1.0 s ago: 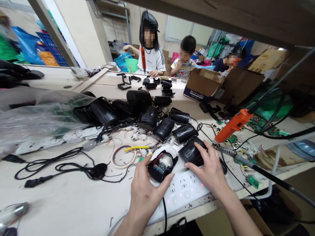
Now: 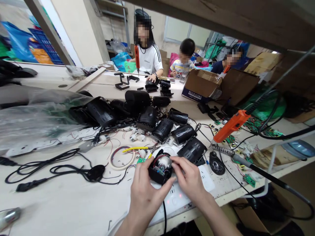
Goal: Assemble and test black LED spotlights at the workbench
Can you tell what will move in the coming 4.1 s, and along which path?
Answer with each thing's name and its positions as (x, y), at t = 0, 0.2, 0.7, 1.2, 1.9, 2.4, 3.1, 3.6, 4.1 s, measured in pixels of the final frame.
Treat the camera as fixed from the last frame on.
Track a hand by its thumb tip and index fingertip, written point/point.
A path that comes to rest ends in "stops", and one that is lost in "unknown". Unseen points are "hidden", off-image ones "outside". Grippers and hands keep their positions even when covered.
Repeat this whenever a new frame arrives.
open black spotlight housing: (161, 168) (160, 168) (160, 168) (160, 168) (160, 166) (163, 162) stops
black power cord with plug: (165, 215) (164, 214) (165, 213) (165, 214) (165, 214) (164, 215) (171, 228) (176, 235) (180, 232)
left hand: (171, 174)/(154, 158) (171, 174)/(154, 159) (172, 176)/(152, 159) (171, 175)/(152, 159) (167, 174)/(152, 159) (164, 173)/(154, 160) stops
right hand: (177, 164)/(169, 160) (176, 165)/(169, 161) (176, 165)/(169, 165) (177, 165)/(169, 166) (177, 168)/(167, 165) (183, 183)/(176, 180) unknown

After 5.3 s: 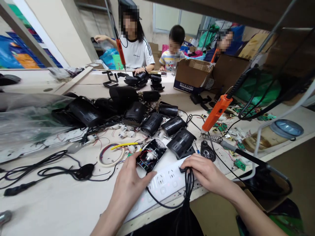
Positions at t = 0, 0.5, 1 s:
black power cord with plug: (188, 193) (196, 193) (191, 196)
left hand: (151, 168)/(141, 152) (152, 167)/(135, 147) (150, 165)/(132, 147)

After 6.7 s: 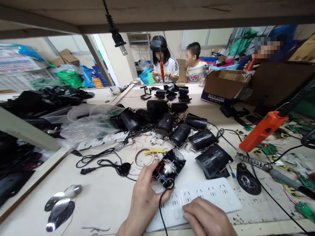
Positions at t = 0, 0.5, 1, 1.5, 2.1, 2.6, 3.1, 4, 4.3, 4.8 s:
open black spotlight housing: (169, 168) (162, 177) (164, 180) (169, 182) (169, 182) (166, 175) (168, 177) (168, 175) (165, 170) (168, 164)
LED module with round black disc: (169, 167) (163, 175) (164, 179) (168, 181) (168, 180) (167, 174) (169, 176) (169, 173) (172, 165) (188, 161)
small green circuit board: (163, 179) (156, 190) (157, 194) (161, 196) (162, 195) (160, 187) (161, 190) (162, 188) (161, 181) (166, 173)
black power cord with plug: (161, 212) (152, 221) (151, 223) (152, 225) (152, 224) (156, 223) (155, 225) (159, 222) (160, 216) (162, 207)
left hand: (168, 184)/(160, 162) (162, 197)/(150, 173) (162, 203)/(150, 176) (165, 208)/(154, 176) (165, 203)/(155, 175) (166, 193)/(155, 170) (168, 197)/(156, 170) (169, 193)/(156, 170) (165, 184)/(155, 165) (167, 176)/(162, 156)
right hand: (189, 211)/(183, 215) (176, 211)/(171, 216) (174, 212)/(167, 217) (175, 212)/(167, 217) (175, 209)/(169, 217) (179, 207)/(173, 211) (183, 196)/(175, 194) (178, 181)/(174, 186) (182, 181)/(176, 179) (198, 175)/(192, 171)

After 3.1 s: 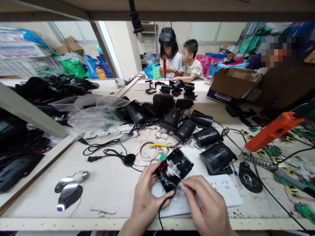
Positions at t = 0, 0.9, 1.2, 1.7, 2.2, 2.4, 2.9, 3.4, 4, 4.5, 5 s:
open black spotlight housing: (174, 169) (174, 168) (170, 164) (172, 158) (176, 161) stops
LED module with round black disc: (173, 169) (174, 166) (178, 159) (193, 156) (193, 148) (187, 146) (186, 145) (187, 152) (189, 156) (185, 163) (178, 173)
small green circuit board: (166, 181) (167, 179) (165, 174) (169, 166) (170, 170) (173, 166) (170, 169) (168, 179) (166, 183) (157, 195) (144, 152)
black power cord with plug: (159, 212) (164, 209) (165, 204) (166, 197) (161, 202) (169, 206) (152, 206) (145, 196) (142, 199) (133, 214) (117, 193)
left hand: (172, 188)/(161, 163) (173, 184)/(162, 162) (169, 177)/(160, 157) (170, 169)/(167, 150) (171, 175)/(164, 158) (167, 179)/(161, 166) (159, 186)/(161, 189) (150, 187)/(150, 197) (147, 190)/(146, 204) (131, 205)/(133, 217) unknown
right hand: (188, 188)/(181, 186) (183, 174)/(179, 178) (188, 174)/(183, 172) (202, 170)/(197, 166) (198, 158)/(193, 159) (190, 152)/(186, 156) (191, 153)/(186, 158) (193, 161)/(188, 167) (195, 166)/(191, 171) (192, 174)/(189, 178) (185, 186)/(183, 187)

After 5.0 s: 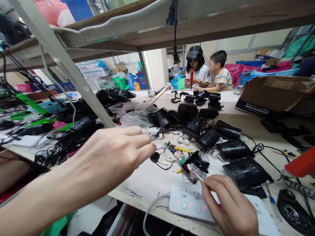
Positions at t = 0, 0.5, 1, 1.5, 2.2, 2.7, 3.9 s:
open black spotlight housing: (196, 165) (196, 165) (196, 165) (196, 165) (196, 165) (198, 159) (178, 147)
LED module with round black disc: (198, 171) (208, 179) (213, 180) (214, 172) (215, 174) (214, 175) (209, 163)
small green circuit board: (170, 147) (175, 177) (186, 182) (187, 177) (188, 177) (189, 178) (189, 170)
black power cord with plug: (147, 177) (139, 162) (144, 167) stops
right hand: (204, 184)/(202, 184) (219, 197)/(213, 197) (222, 196)/(217, 192) (223, 183)/(218, 185) (223, 184)/(219, 188) (223, 185)/(221, 189) (218, 176)/(212, 172)

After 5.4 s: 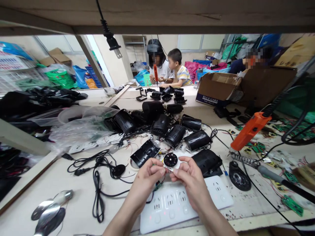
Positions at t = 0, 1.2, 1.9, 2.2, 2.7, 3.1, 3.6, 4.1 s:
LED module with round black disc: (171, 161) (175, 154) (174, 154) (174, 154) (173, 155) (172, 155) (172, 157) (169, 168)
small green circuit board: (158, 184) (157, 182) (156, 185) (156, 185) (156, 186) (155, 188) (154, 189) (155, 205)
left hand: (166, 167)/(162, 166) (156, 179)/(152, 173) (155, 182)/(151, 176) (156, 182)/(150, 177) (155, 184)/(150, 179) (154, 184)/(149, 180) (152, 187)/(147, 184) (168, 177)/(163, 169)
right hand: (173, 167)/(179, 159) (175, 161)/(183, 154) (175, 161)/(182, 154) (174, 161)/(182, 154) (174, 162)/(182, 155) (173, 162)/(181, 155) (173, 163)/(181, 157) (172, 174)/(177, 164)

